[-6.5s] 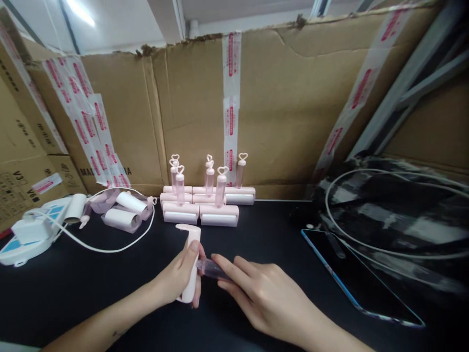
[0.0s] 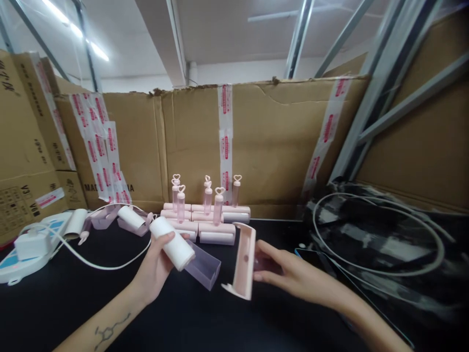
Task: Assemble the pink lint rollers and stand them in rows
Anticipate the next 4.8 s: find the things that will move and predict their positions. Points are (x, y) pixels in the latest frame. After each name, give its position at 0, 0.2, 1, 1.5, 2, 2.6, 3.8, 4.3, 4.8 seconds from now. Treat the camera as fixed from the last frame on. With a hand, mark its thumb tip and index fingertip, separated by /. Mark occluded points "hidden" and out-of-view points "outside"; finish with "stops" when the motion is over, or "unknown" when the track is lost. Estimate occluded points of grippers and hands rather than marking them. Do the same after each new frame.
pink lint roller frame with handle: (247, 261) (218, 275) (226, 275) (227, 275) (223, 281) (238, 312) (235, 333) stops
white adhesive roll: (172, 243) (178, 256) (202, 268) (204, 268) (201, 279) (221, 299) (226, 308) (226, 306) (226, 302)
round pink end cap: (157, 225) (168, 227) (201, 231) hidden hidden (227, 279) hidden hidden hidden
round pink end cap: (187, 262) (190, 269) (206, 305) (209, 305) hidden hidden hidden hidden hidden
left hand: (174, 231)/(175, 225) (179, 232)/(180, 233) (207, 241)/(202, 233) (208, 243)/(203, 234) (209, 257)/(200, 242) (229, 308)/(222, 253) (243, 319)/(233, 282) (242, 318)/(232, 286) (240, 314)/(232, 286)
right hand: (252, 273)/(251, 268) (229, 278)/(227, 270) (235, 281)/(234, 272) (237, 280)/(235, 274) (232, 286)/(230, 278) (240, 271)/(233, 274) (210, 258)/(233, 266) (211, 259)/(237, 264) (212, 254)/(235, 262)

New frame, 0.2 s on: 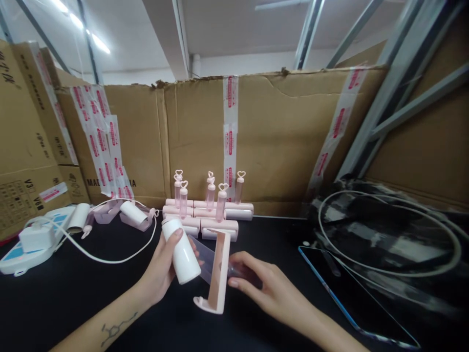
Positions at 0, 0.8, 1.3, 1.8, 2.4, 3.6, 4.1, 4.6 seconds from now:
pink lint roller frame with handle: (221, 271) (229, 272) (231, 272) (226, 277) (241, 309) (238, 329) stops
white adhesive roll: (181, 251) (205, 264) (207, 264) (204, 274) (224, 296) (229, 304) (229, 302) (228, 299)
round pink end cap: (171, 222) (204, 227) hidden hidden (231, 276) hidden hidden hidden
round pink end cap: (193, 265) (209, 301) (211, 301) hidden hidden hidden hidden hidden
left hand: (182, 228)/(183, 229) (211, 237)/(205, 229) (211, 239)/(206, 230) (212, 253)/(203, 238) (232, 304)/(225, 250) (246, 316)/(236, 279) (245, 314)/(234, 283) (243, 310)/(235, 283)
right hand: (232, 275)/(230, 266) (238, 277)/(237, 269) (240, 277)/(238, 270) (235, 282)/(233, 274) (244, 268)/(236, 270) (214, 254)/(237, 262) (214, 255)/(240, 260) (215, 250)/(238, 259)

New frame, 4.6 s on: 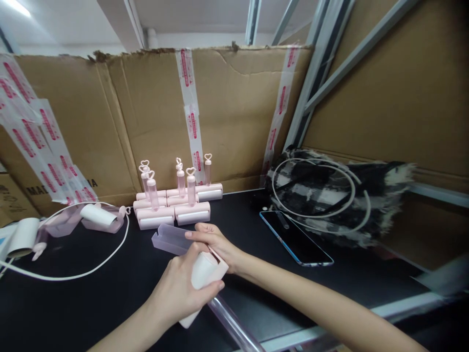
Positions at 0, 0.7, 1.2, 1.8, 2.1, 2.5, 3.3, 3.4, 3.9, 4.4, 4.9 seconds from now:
pink lint roller frame with handle: (213, 296) (220, 295) (184, 294) (206, 209) (198, 230) (198, 233) (203, 235) (204, 238) (204, 243) (215, 193) (214, 192)
white adhesive roll: (204, 274) (210, 280) (161, 301) (187, 221) (186, 250) (190, 250) (196, 255) (198, 258) (202, 259) (215, 203) (219, 202)
translucent purple roller cover: (172, 240) (172, 240) (172, 240) (176, 248) (198, 260) (198, 260) (205, 261) (207, 264) (205, 263) (216, 206) (216, 206)
left hand: (217, 280)/(209, 258) (220, 297)/(203, 246) (190, 238)/(190, 235) (173, 260)/(172, 222) (178, 274)/(177, 228) (152, 227)/(149, 210) (197, 272)/(190, 235) (197, 274)/(189, 239) (193, 280)/(183, 232) (162, 226)/(138, 210) (155, 222)/(136, 210)
right hand: (186, 234)/(210, 236) (194, 221)/(181, 235) (204, 273)/(185, 266) (211, 205)/(207, 203) (196, 224)/(197, 221) (197, 224)/(199, 222) (201, 231)/(201, 225) (200, 234)/(202, 230) (222, 262)/(209, 237) (219, 197)/(219, 191) (193, 221)/(204, 190)

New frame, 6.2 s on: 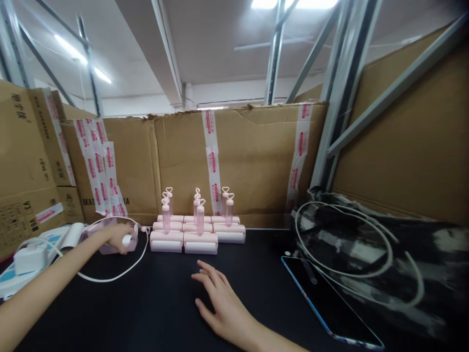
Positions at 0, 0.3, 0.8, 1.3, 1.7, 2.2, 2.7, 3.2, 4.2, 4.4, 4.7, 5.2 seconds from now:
white adhesive roll: (126, 240) (168, 276) (189, 272) (189, 272) (189, 272) (189, 272) (189, 272) (189, 272) (189, 272) (189, 272) (187, 271) (156, 248)
translucent purple roller cover: (121, 245) (175, 280) (189, 287) (181, 280) stops
pink lint roller frame: hidden (180, 258) (198, 256) (198, 256) (221, 265) (231, 257) (218, 282) (215, 285) (205, 289) (224, 263) (231, 263) (206, 277)
translucent handle with heart loop: (139, 229) (139, 229) (138, 231) (137, 232) (146, 236) (182, 273) (192, 292) (192, 298) (174, 323) (191, 291) (239, 306) (217, 321)
left hand: (126, 250)/(133, 237) (161, 293)/(171, 269) (157, 221)/(166, 214) (137, 233)/(141, 230) (142, 221)/(146, 218) (183, 289)/(177, 272) (197, 299)/(205, 301) (197, 305)/(203, 315) (187, 293)/(203, 319) (172, 263)/(174, 248) (181, 284)/(181, 260) (152, 248)/(145, 229)
right hand: (202, 300)/(192, 279) (199, 298)/(201, 257) (202, 298)/(199, 264) (225, 265)/(210, 252) (226, 272)/(226, 263) (232, 251)/(222, 250) (218, 263)/(213, 271) (216, 274)/(211, 273) (204, 283)/(201, 282) (227, 256)/(219, 254) (232, 260)/(235, 273) (187, 274)/(178, 269)

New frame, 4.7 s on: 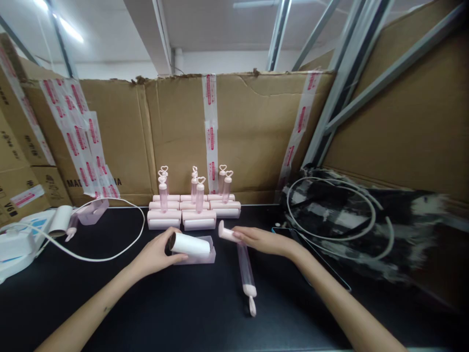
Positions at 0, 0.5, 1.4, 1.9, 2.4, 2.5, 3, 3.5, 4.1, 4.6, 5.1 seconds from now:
white adhesive roll: (191, 245) (161, 225) (188, 273) (185, 272) (185, 249) (193, 264) (199, 274) (197, 276) (199, 272) (245, 215) (234, 224)
translucent purple roller cover: (196, 256) (196, 256) (196, 256) (196, 256) (196, 256) (196, 256) (196, 256) (196, 256) (185, 245) (173, 237) (173, 237)
pink lint roller frame: (236, 236) (216, 250) (216, 250) (216, 250) (216, 250) (216, 250) (216, 250) (216, 250) (216, 250) (238, 246) (236, 266)
translucent handle with heart loop: (246, 273) (232, 289) (232, 289) (232, 289) (232, 289) (232, 289) (232, 289) (232, 289) (232, 289) (252, 283) (221, 264)
round pink end cap: hidden (194, 254) (188, 257) (186, 257) hidden hidden hidden hidden hidden (235, 226) (225, 232)
round pink end cap: hidden (175, 254) hidden hidden hidden (189, 235) (202, 246) (200, 250) (198, 255) (257, 201) hidden
left hand: (185, 257)/(183, 236) (156, 226)/(146, 208) (197, 278)/(191, 244) (191, 273)/(189, 237) (171, 257)/(182, 242) (178, 273)/(196, 249) (203, 289)/(200, 251) (205, 295)/(207, 262) (175, 250)/(184, 237) (242, 273)/(217, 254) (198, 264)/(211, 253)
right hand: (234, 233)/(236, 244) (191, 248)/(182, 244) (197, 271)/(182, 249) (204, 241)/(189, 228) (190, 250)/(183, 245) (193, 239)/(186, 232) (210, 254)/(197, 240) (205, 283)/(189, 261) (203, 285)/(194, 257) (253, 205)/(252, 203) (244, 211)/(244, 211)

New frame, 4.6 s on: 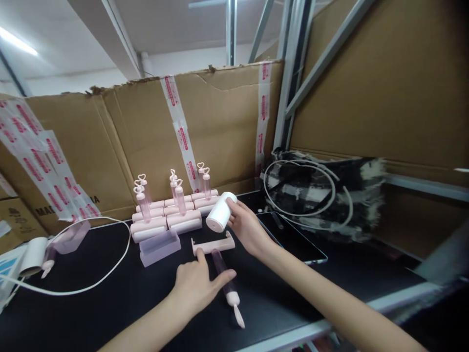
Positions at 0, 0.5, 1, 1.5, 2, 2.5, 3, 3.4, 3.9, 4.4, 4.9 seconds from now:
white adhesive roll: (221, 212) (214, 222) (213, 225) (208, 236) (204, 250) (195, 231) (186, 239) (194, 248) (181, 279) (186, 283) (185, 265)
pink lint roller frame: (214, 245) (214, 267) (216, 268) (182, 257) (175, 255) (164, 250) (184, 255) (189, 260) (179, 283) (180, 289) (172, 278)
translucent handle with heart loop: (227, 283) (196, 269) (177, 277) (146, 261) (140, 254) (173, 262) (193, 294) (203, 290) (205, 295) (206, 299) (195, 291)
round pink end cap: (215, 224) (206, 233) (206, 243) (203, 261) (207, 279) (172, 249) hidden hidden hidden hidden hidden
round pink end cap: (229, 197) hidden hidden hidden hidden hidden hidden hidden (190, 250) (194, 257) (190, 252)
left hand: (226, 271)/(203, 256) (185, 271)/(196, 257) (230, 289)/(223, 255) (208, 284)/(185, 228) (211, 286)/(184, 227) (171, 246)/(184, 226) (178, 237)/(189, 238) (185, 253)/(194, 247) (201, 270)/(202, 258) (204, 276)/(203, 257) (200, 269)/(195, 266)
right hand: (227, 200)/(227, 198) (221, 208)/(221, 208) (221, 208)/(220, 205) (213, 220)/(213, 209) (205, 230)/(200, 221) (217, 223)/(214, 214) (205, 224)/(200, 215) (204, 224)/(202, 236) (185, 237)/(192, 245) (168, 247)/(179, 254) (175, 246)/(191, 236)

